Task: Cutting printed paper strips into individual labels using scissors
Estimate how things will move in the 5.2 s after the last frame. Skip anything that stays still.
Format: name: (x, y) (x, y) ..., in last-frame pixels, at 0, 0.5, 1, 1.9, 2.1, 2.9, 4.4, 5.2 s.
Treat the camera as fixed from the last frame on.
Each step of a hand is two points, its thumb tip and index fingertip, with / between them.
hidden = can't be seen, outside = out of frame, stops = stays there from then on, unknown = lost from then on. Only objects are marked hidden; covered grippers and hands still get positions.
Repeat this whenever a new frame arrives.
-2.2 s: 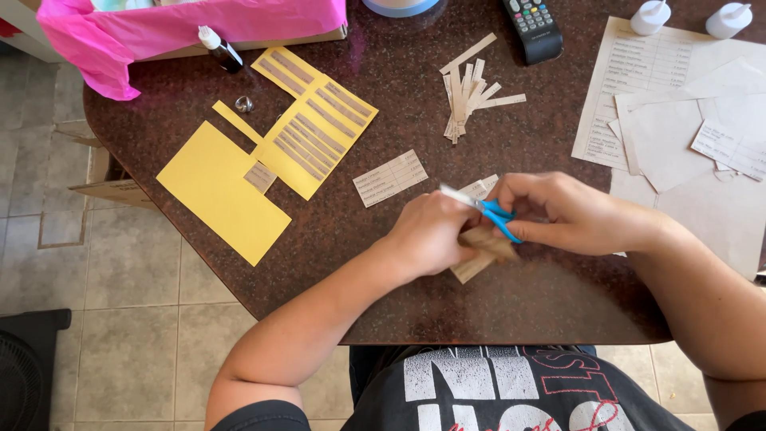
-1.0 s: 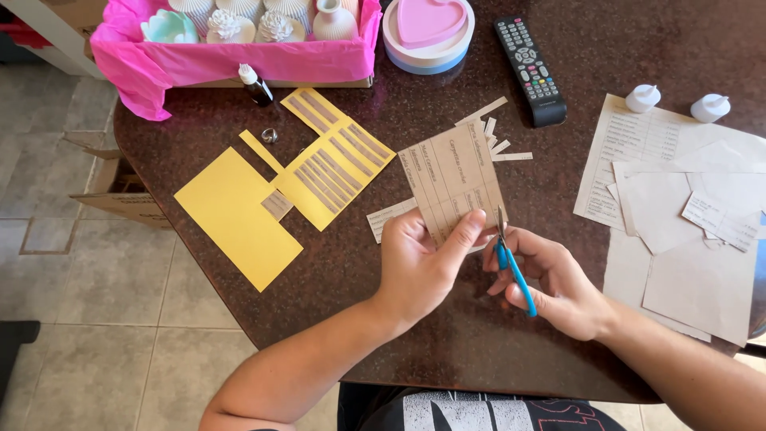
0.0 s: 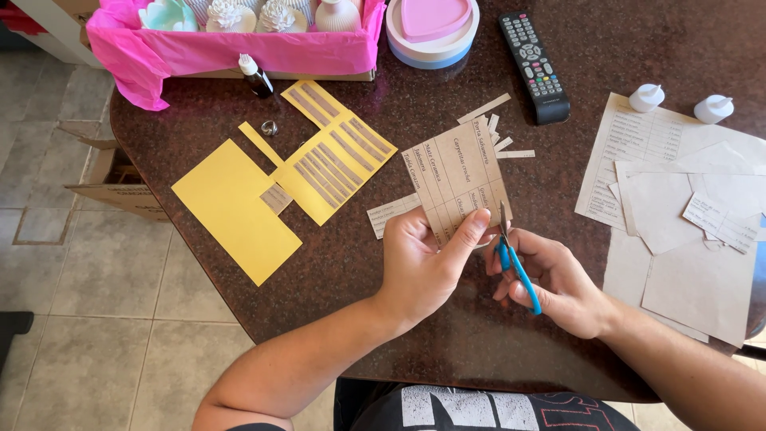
printed brown paper sheet: (457, 181) (455, 180) (455, 182) (455, 204) (454, 204) (470, 218) (475, 248) (474, 244)
left hand: (491, 214)/(491, 220) (486, 212)/(492, 207) (487, 214)/(491, 212) (478, 216)/(478, 213) (477, 219)/(478, 214) (496, 227)/(492, 239) (486, 223)/(478, 245) (485, 226)/(479, 245)
right hand: (509, 294)/(497, 275) (504, 291)/(499, 283) (501, 288)/(500, 289) (500, 294)/(497, 293) (500, 294)/(499, 294) (504, 292)/(502, 292) (509, 298)/(513, 298) (506, 297)/(512, 302)

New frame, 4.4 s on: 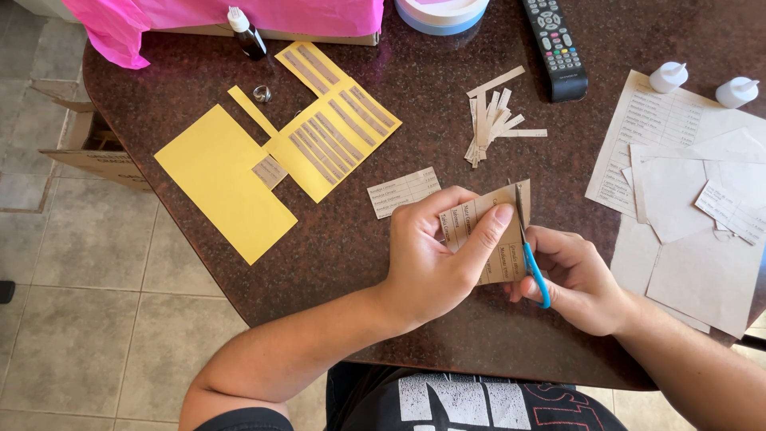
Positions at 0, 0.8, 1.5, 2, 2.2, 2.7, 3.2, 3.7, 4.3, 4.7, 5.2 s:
blue-handled scissors: (527, 247) (525, 246) (546, 251) (596, 209) (539, 242) (528, 248) stops
printed brown paper sheet: (491, 233) (489, 230) (494, 240) (538, 182) (492, 135) (509, 158) (510, 160) (506, 156) (504, 155) (514, 161) (514, 167)
left hand: (504, 207)/(494, 231) (503, 210)/(495, 231) (521, 218)/(513, 234) (523, 222)/(517, 234) (485, 185)/(476, 203) (502, 204)/(485, 226) (501, 207)/(487, 224) (500, 207)/(484, 223) (498, 206)/(483, 222) (502, 212)/(491, 224) (508, 219)/(492, 235)
right hand: (520, 286)/(521, 286) (517, 285)/(521, 290) (518, 281)/(538, 276) (581, 257)/(564, 218) (539, 284)/(509, 256) (536, 293)/(509, 267) (535, 293)/(512, 268) (532, 292)/(518, 277) (526, 288)/(527, 288) stops

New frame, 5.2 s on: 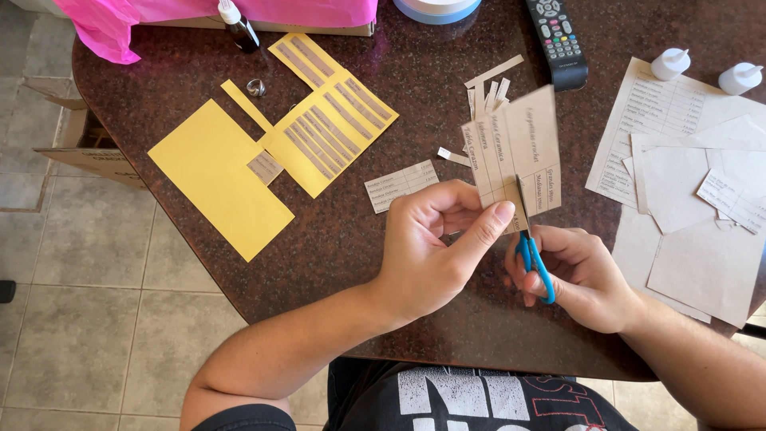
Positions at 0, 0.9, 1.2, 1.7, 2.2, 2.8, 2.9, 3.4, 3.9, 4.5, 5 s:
blue-handled scissors: (527, 238) (526, 246) (532, 249) (524, 251) (526, 249) (530, 249) (531, 249) (528, 244) (590, 268) (551, 215) (528, 230)
printed brown paper sheet: (513, 159) (512, 187) (518, 193) (510, 203) (509, 209) (514, 229) (513, 229) (505, 232) (488, 192) (512, 217) (484, 132)
wide printed paper label: hidden hidden hidden hidden hidden hidden hidden (542, 214) (499, 297) stops
left hand: (508, 213)/(492, 229) (499, 201)/(477, 222) (505, 211)/(482, 230) (490, 190)/(490, 184) (492, 196)/(485, 204) (505, 211)/(499, 222) (506, 212)/(500, 225) (505, 212)/(497, 224) (485, 171)/(482, 175) (525, 210)/(512, 204) (487, 180)/(479, 182)
right hand: (527, 279)/(525, 282) (525, 287)/(522, 286) (529, 288)/(517, 279) (524, 290)/(519, 288) (522, 289)/(515, 285) (527, 291)/(509, 277) (527, 290)/(511, 279) (523, 283)/(512, 281) (596, 318)/(550, 288) (526, 234)/(546, 222) (536, 270)/(499, 248)

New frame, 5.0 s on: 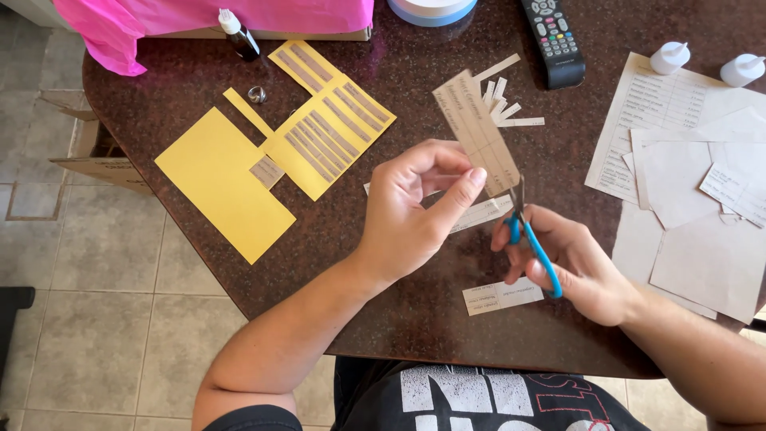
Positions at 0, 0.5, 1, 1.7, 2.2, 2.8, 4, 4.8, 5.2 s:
blue-handled scissors: (524, 227) (520, 239) (522, 238) (519, 237) (517, 235) (514, 236) (523, 237) (521, 245) (523, 243)
printed brown paper sheet: (476, 132) (485, 152) (485, 152) (481, 149) (479, 148) (477, 154) (499, 188) (495, 213) (501, 222)
left hand: (480, 179)/(473, 181) (487, 194)/(475, 201) (487, 196)/(475, 203) (484, 194)/(469, 200) (482, 192)/(470, 200) (481, 188)/(468, 185) (495, 205)/(484, 214) (490, 201)/(474, 212) (497, 208)/(483, 220)
right hand: (532, 266)/(497, 245) (517, 280)/(507, 264) (525, 282)/(507, 263) (523, 279)/(518, 279) (518, 275)/(524, 284) (518, 275)/(522, 284) (521, 275)/(519, 281) (517, 281)/(518, 282) (520, 282)/(518, 282)

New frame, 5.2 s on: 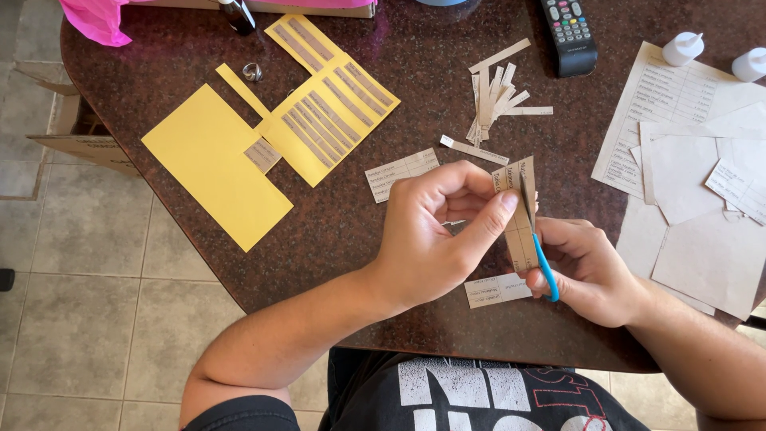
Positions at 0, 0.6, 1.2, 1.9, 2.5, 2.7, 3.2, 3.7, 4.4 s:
blue-handled scissors: (535, 237) (535, 232) (653, 193) (609, 203) (597, 214) (615, 203) (532, 233) (529, 238) (528, 238)
printed brown paper sheet: (518, 215) (519, 217) (513, 226) (521, 207) (516, 199) (531, 185) (493, 141) (493, 149) (493, 149)
thin paper label strip: hidden hidden (628, 153) (543, 209) (506, 242) stops
left hand: (515, 200)/(499, 212) (518, 206)/(503, 216) (519, 210)/(501, 224) (516, 231)/(493, 241) (515, 187)/(513, 191) (524, 208)/(518, 206) (493, 162)/(491, 169) (494, 171)/(494, 175) (495, 173)/(492, 176)
right hand: (532, 277)/(527, 276) (529, 274)/(524, 273) (613, 249)/(586, 241) (565, 246)/(534, 197) (568, 270)/(524, 231) (583, 261)/(540, 215) (534, 274)/(515, 261) (536, 279)/(524, 271) (536, 279)/(523, 271)

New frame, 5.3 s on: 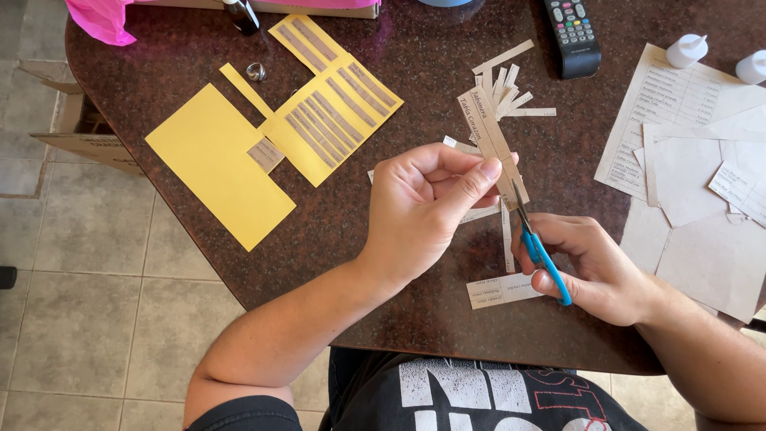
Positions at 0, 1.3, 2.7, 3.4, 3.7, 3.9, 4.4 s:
printed brown paper sheet: (493, 146) (491, 144) (506, 171) (520, 188) (519, 188) (520, 190) (525, 209)
left hand: (496, 171)/(493, 176) (494, 169)/(492, 172) (502, 179)/(491, 184) (517, 197)/(507, 201) (518, 196)/(508, 200) (521, 191)/(510, 190) (510, 192)/(501, 199)

